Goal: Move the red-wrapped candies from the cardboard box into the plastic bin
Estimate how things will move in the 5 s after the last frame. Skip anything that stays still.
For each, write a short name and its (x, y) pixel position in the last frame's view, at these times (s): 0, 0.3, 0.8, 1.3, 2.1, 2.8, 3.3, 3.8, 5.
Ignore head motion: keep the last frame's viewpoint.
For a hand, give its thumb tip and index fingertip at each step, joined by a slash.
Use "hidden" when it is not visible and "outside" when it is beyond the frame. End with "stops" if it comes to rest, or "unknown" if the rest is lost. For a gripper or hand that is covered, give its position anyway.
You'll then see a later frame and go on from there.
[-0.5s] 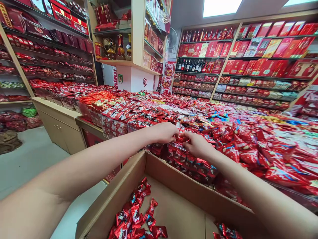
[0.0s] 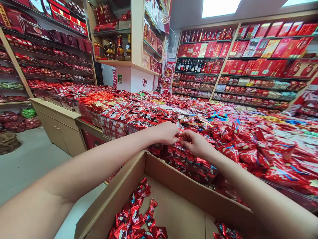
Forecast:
red-wrapped candy: hidden hidden hidden hidden (200, 199) (190, 141) (190, 142) (185, 138) hidden
left hand: (177, 140)/(176, 140) (179, 141)/(178, 141) (195, 155)/(202, 154) (193, 187)/(198, 190) (202, 190)/(206, 191) (185, 148)/(188, 145) (184, 146)/(183, 147) (182, 143)/(187, 141) (177, 138)/(184, 140)
right hand: (182, 142)/(178, 138) (189, 141)/(187, 140) (181, 237)/outside (143, 221)/(141, 216) (208, 198)/(204, 198) (195, 141)/(195, 140) (192, 145)/(191, 143) (185, 143)/(188, 142) (187, 144)/(188, 145)

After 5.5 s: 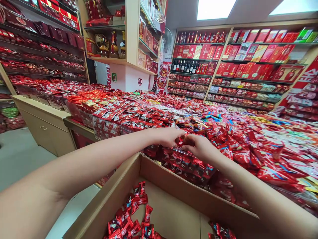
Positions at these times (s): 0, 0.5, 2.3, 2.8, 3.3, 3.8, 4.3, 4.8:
left hand: (175, 145)/(184, 142) (175, 145)/(186, 141) (181, 151)/(174, 149) (173, 142)/(170, 142) (174, 144)/(179, 146) (178, 146)/(182, 148) (177, 146)/(178, 147) (177, 142)/(182, 143)

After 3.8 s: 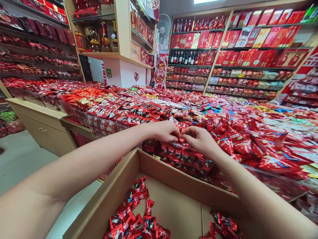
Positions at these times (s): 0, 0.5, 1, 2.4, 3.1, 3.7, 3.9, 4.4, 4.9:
left hand: (176, 140)/(180, 142) (174, 141)/(175, 141) (175, 136)/(180, 137) (184, 129)/(188, 126) (177, 140)/(179, 138) (175, 141)/(180, 141) (174, 137)/(178, 139) (179, 215)/(177, 212) (163, 223)/(168, 210)
right hand: (183, 136)/(181, 136) (178, 144)/(179, 138) (182, 138)/(182, 139) (184, 136)/(183, 134) (180, 142)/(181, 143) (181, 141)/(182, 145) (183, 137)/(184, 143) (187, 171)/(189, 177) outside

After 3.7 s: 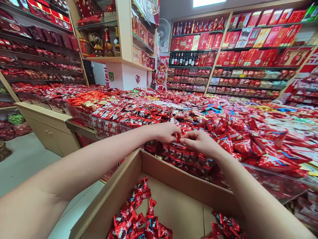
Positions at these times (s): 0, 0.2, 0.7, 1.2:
left hand: (175, 141)/(181, 141) (174, 137)/(179, 139) (180, 211)/(178, 209) (164, 219)/(169, 208)
right hand: (181, 140)/(183, 145) (183, 137)/(184, 142) (187, 168)/(189, 175) outside

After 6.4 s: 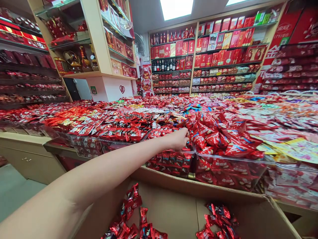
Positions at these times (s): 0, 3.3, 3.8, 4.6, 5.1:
left hand: (189, 140)/(189, 140) (181, 139)/(181, 140) (181, 138)/(181, 139) (141, 154)/(144, 154) (140, 158)/(144, 159)

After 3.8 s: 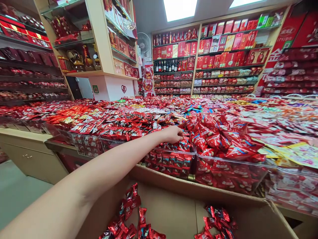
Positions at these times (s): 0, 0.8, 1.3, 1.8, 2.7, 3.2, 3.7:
red-wrapped candy with blue patch: hidden (146, 160) (145, 165) (146, 167) (180, 135) hidden hidden
left hand: (182, 138)/(182, 140) (141, 154)/(144, 153) (141, 158)/(145, 159) (142, 159)/(146, 161) (176, 141)/(178, 141) (171, 154)/(176, 143) (174, 152)/(178, 142)

